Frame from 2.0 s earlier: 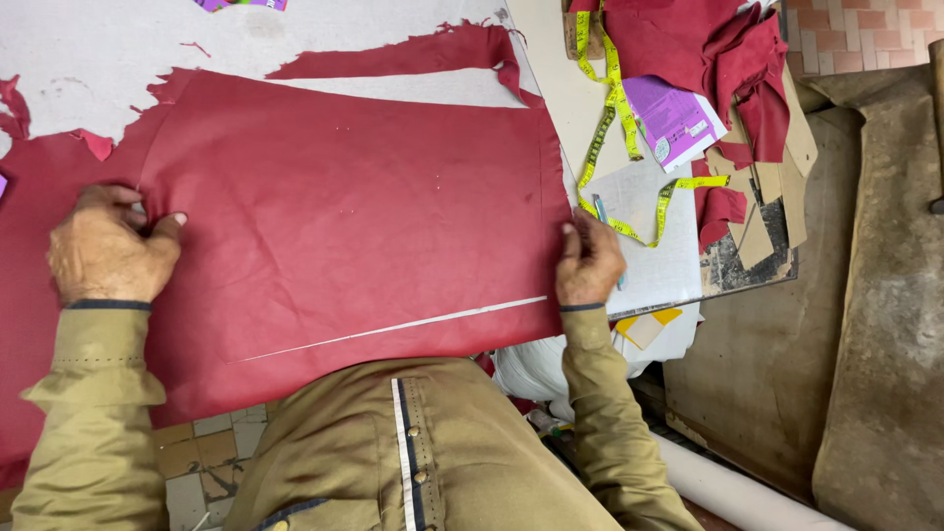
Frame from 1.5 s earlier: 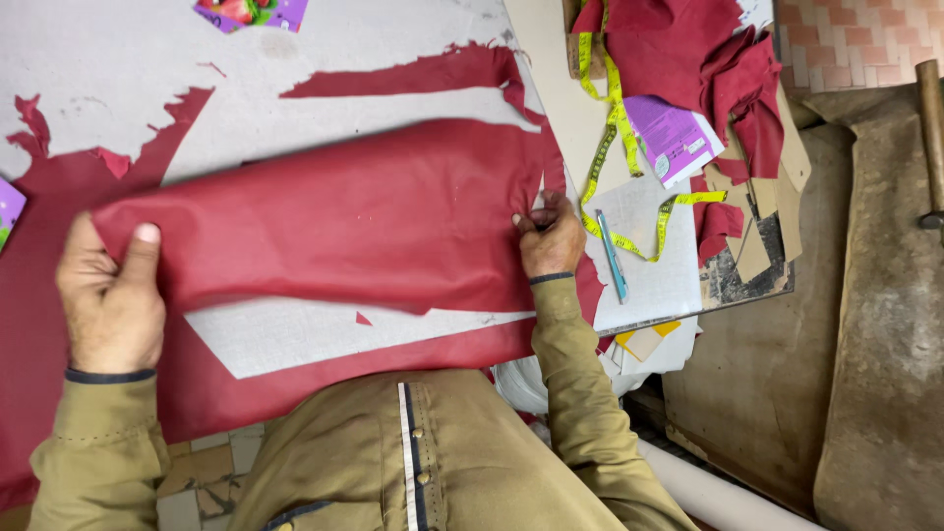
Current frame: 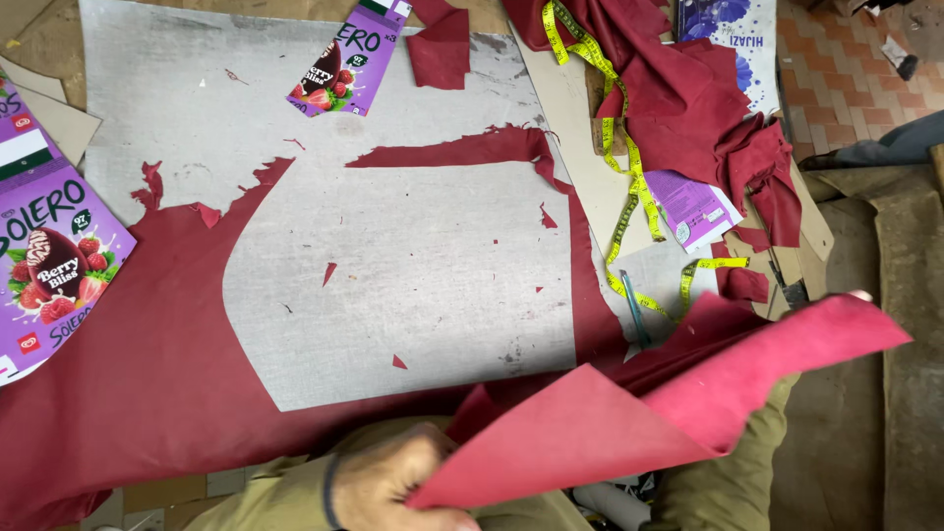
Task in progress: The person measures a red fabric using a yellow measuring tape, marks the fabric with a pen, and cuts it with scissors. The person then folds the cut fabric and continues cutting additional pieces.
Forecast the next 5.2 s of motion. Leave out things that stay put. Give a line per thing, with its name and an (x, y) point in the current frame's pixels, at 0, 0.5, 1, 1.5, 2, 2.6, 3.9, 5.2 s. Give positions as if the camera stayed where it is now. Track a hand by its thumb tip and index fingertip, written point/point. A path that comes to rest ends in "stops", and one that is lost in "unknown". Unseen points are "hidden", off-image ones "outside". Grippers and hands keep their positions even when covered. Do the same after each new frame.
cut red leather panel: (649, 406) (369, 261) (373, 277) (372, 267) (393, 283) (551, 253) stops
cardboard pattern template with purple printed back: (52, 251) (52, 251) (52, 251) (52, 251) (52, 251) (52, 251) (53, 124) (370, 265)
left hand: (435, 482)/(437, 446) (213, 224)/(188, 201) (240, 307)/(203, 267) (442, 331)/(422, 258) (444, 263)/(406, 185) (550, 307)/(546, 238) (71, 374)/(96, 291) (507, 279)/(514, 208)
right hand: (846, 284)/(818, 274) (576, 213)/(564, 217) (553, 297)/(565, 281) (449, 244)/(491, 187) (494, 319)/(549, 271) (511, 342)/(564, 292) (522, 345)/(573, 299) (532, 352)/(548, 299)

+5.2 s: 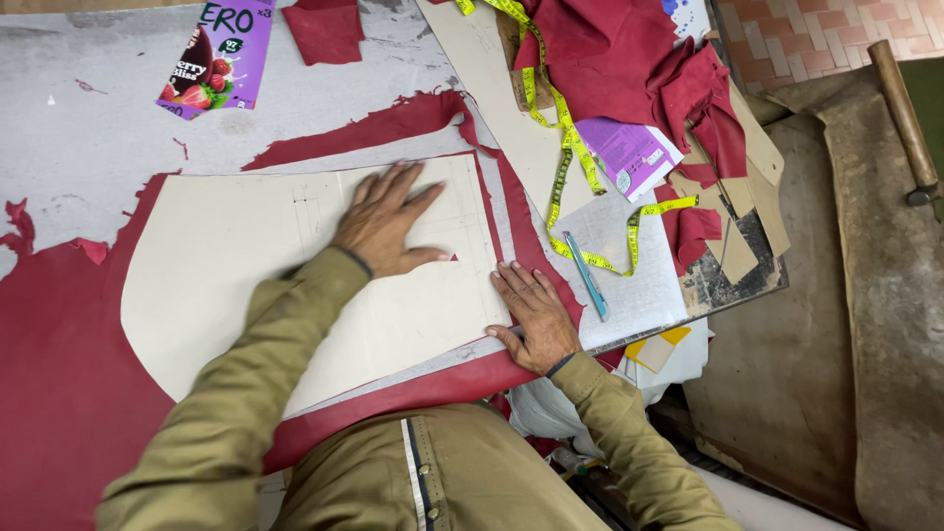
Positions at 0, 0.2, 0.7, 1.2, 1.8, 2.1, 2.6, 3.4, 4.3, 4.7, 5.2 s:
cut red leather panel: (488, 221) (488, 221) (488, 221) (488, 221) (488, 221) (488, 221) (488, 221) (488, 221) (488, 221) (410, 163) (303, 109)
cardboard pattern template with purple printed back: (288, 273) (296, 273) (301, 272) (296, 274) (296, 274) (296, 274) (296, 274) (296, 274) (332, 277) (338, 297) (281, 263)
blue utility knife: (586, 274) (586, 274) (586, 274) (586, 274) (586, 274) (577, 259) (519, 234) (492, 203) (540, 339) (498, 303) (499, 300)
left hand: (447, 260)/(441, 184) (472, 250)/(451, 168) (473, 246)/(446, 167) (472, 260)/(450, 168) (474, 259)/(451, 165) (477, 256)/(452, 165) (479, 256)/(464, 168) (477, 257)/(463, 168) (400, 245)/(376, 158) (319, 244)/(307, 187) (244, 218)/(267, 180)
right hand: (486, 331)/(495, 274) (487, 333)/(498, 276) (491, 334)/(498, 295) (548, 285)/(563, 266) (497, 332)/(503, 311) (578, 271)/(586, 251) (521, 250)/(521, 227) (488, 210)/(484, 183) (539, 350)/(529, 322) (501, 300)/(492, 275) (511, 300)/(501, 273)

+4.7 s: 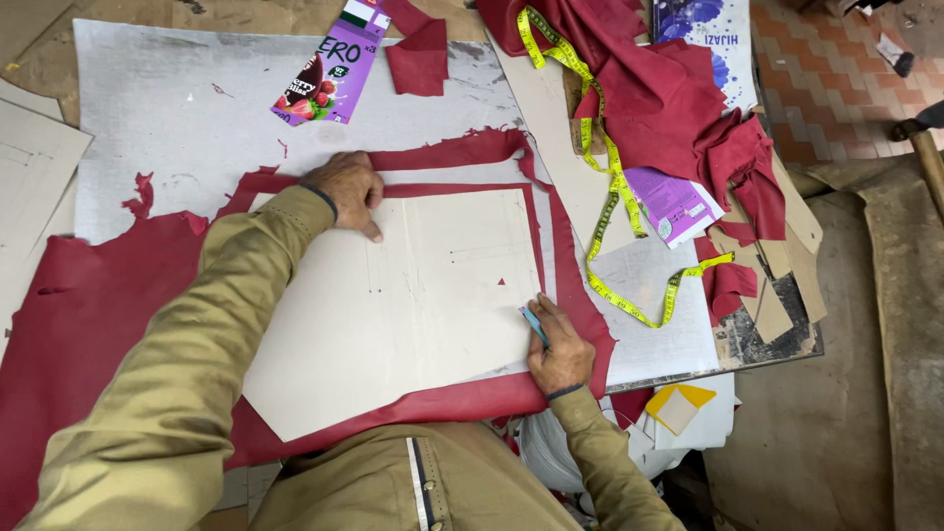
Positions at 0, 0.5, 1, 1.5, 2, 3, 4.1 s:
cut red leather panel: (472, 189) (395, 130) (289, 50) (217, 74) stops
large red leather hide: (96, 324) (96, 324) (96, 324) (96, 324) (96, 324) (96, 324) (93, 375)
cardboard pattern template with purple printed back: (383, 302) (347, 255) (307, 98) (329, 123) stops
blue utility knife: (535, 326) (537, 322) (539, 324) (643, 385) (575, 344) (551, 340) (627, 326)
ragged red leather strip: (450, 150) (450, 150) (450, 150) (450, 150) (440, 157) (476, 189) hidden
left hand: (380, 249)/(376, 199) (330, 212)/(353, 184) (255, 150)/(260, 98) (455, 320)/(466, 302) (579, 306)/(591, 286) (452, 182)/(464, 176) (54, 415)/(39, 412)
right hand: (537, 326)/(531, 301) (546, 328)/(540, 300) (547, 329)/(549, 298) (629, 400)/(638, 394) (593, 355)/(572, 343) (545, 336)/(554, 327) (612, 327)/(640, 314)

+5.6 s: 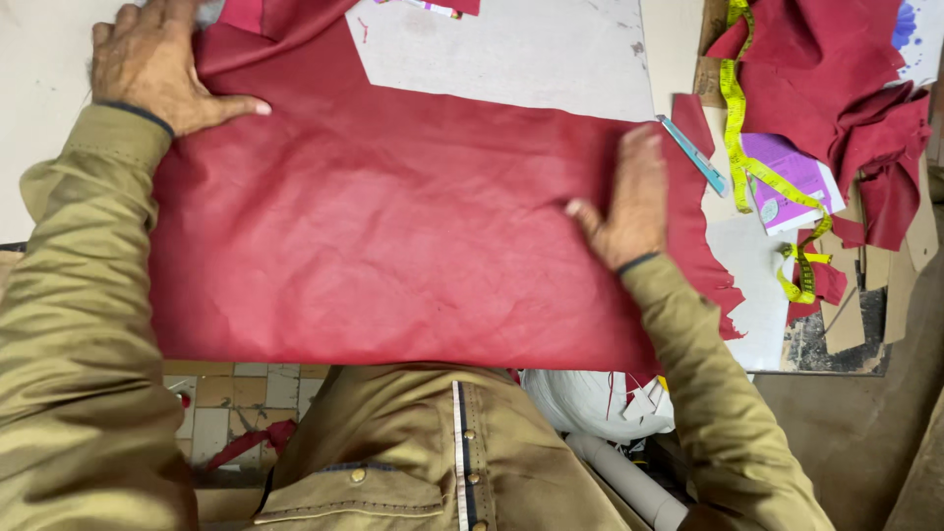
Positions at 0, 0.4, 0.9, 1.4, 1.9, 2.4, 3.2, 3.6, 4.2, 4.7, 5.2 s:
cut red leather panel: outside outside outside (395, 124) (444, 274) (436, 254) (559, 236) (573, 218) (421, 247) (432, 236) (480, 224)
large red leather hide: (398, 229) (460, 212) (387, 222) (387, 222) (265, 221) (421, 119) (289, 226) (320, 230) (242, 128) stops
left hand: (270, 76)/outside (234, 65)/(199, 16) (289, 111)/(209, 40) (287, 116)/(190, 36) (284, 128)/(225, 80) (335, 263)/(333, 158) (253, 59)/outside (206, 25)/outside (340, 217)/(339, 162) (396, 166)/(394, 82) (411, 144)/(407, 90)
right hand: (565, 203)/(640, 132) (349, 241)/(378, 156) outside (442, 232)/(440, 190) (455, 230)/(497, 186) (513, 270)/(563, 212) (496, 233)/(556, 183) (548, 236)/(589, 185) (472, 268)/(493, 197) (586, 301)/(602, 270) (639, 300)/(648, 281)

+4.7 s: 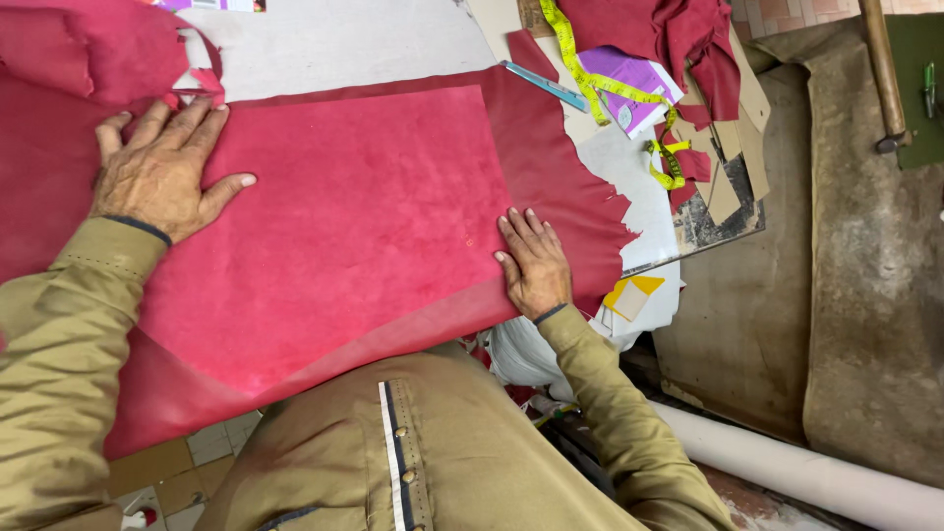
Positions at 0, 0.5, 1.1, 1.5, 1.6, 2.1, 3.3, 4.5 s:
cut red leather panel: (325, 236) (373, 208) (388, 200) (377, 208) (372, 206) (370, 205) (386, 192) (386, 192)
large red leather hide: (59, 184) (59, 184) outside (22, 214) (22, 214) (22, 214) (22, 214) (91, 178)
yellow measuring tape: (590, 86) (590, 86) (590, 86) (590, 86) (590, 86) (590, 86) outside (583, 53)
small purple and white card: (631, 90) (631, 90) (631, 90) (631, 90) (631, 90) (631, 90) (651, 80) (642, 104)
left hand: (261, 180)/(226, 94) (269, 153)/(243, 99) (199, 95)/outside (275, 164)/(246, 114) (272, 160)/(242, 112) (267, 159)/(240, 121) (257, 166)/(231, 133) (259, 165)/(233, 131)
right hand: (499, 249)/(502, 215) (546, 232)/(547, 212) (552, 220)/(552, 203) (549, 232)/(550, 216) (549, 231)/(551, 216) (572, 189)/(575, 168) (520, 48)/outside (545, 68)/(565, 51)

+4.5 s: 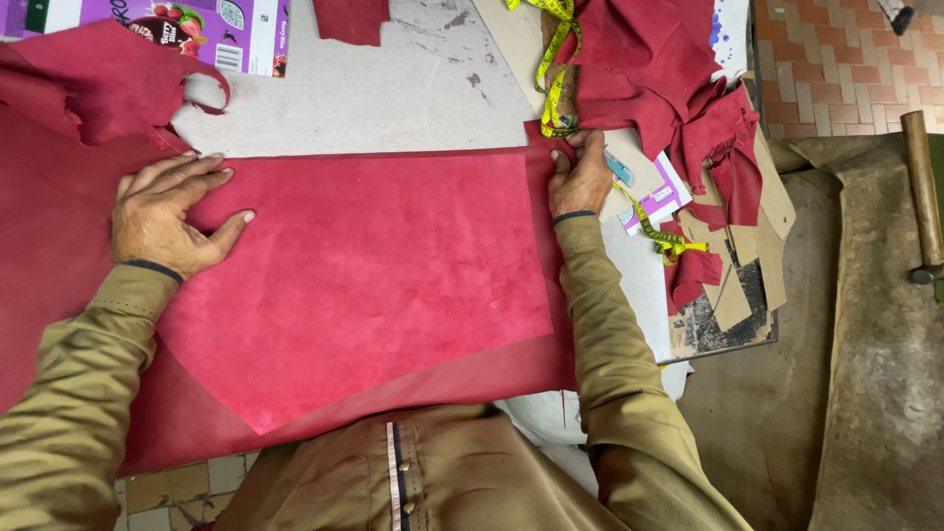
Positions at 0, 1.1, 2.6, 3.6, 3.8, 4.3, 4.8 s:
large red leather hide: (66, 221) outside outside (140, 389) (127, 331) stops
blue utility knife: (618, 168) (618, 168) (618, 168) (618, 168) (618, 168) (630, 159) (722, 182)
left hand: (248, 215)/(228, 180) (198, 183)/(133, 95) (218, 211)/(213, 175) (530, 318)/(519, 222) (532, 314)/(521, 220) (531, 314)/(520, 221) (526, 277)/(518, 213)
right hand: (557, 150)/(579, 137) (505, 227)/(505, 186) (624, 260)/(643, 242) (607, 299)/(614, 293) (620, 244)/(622, 226) (637, 165)/(629, 140) (695, 205)/(690, 204)

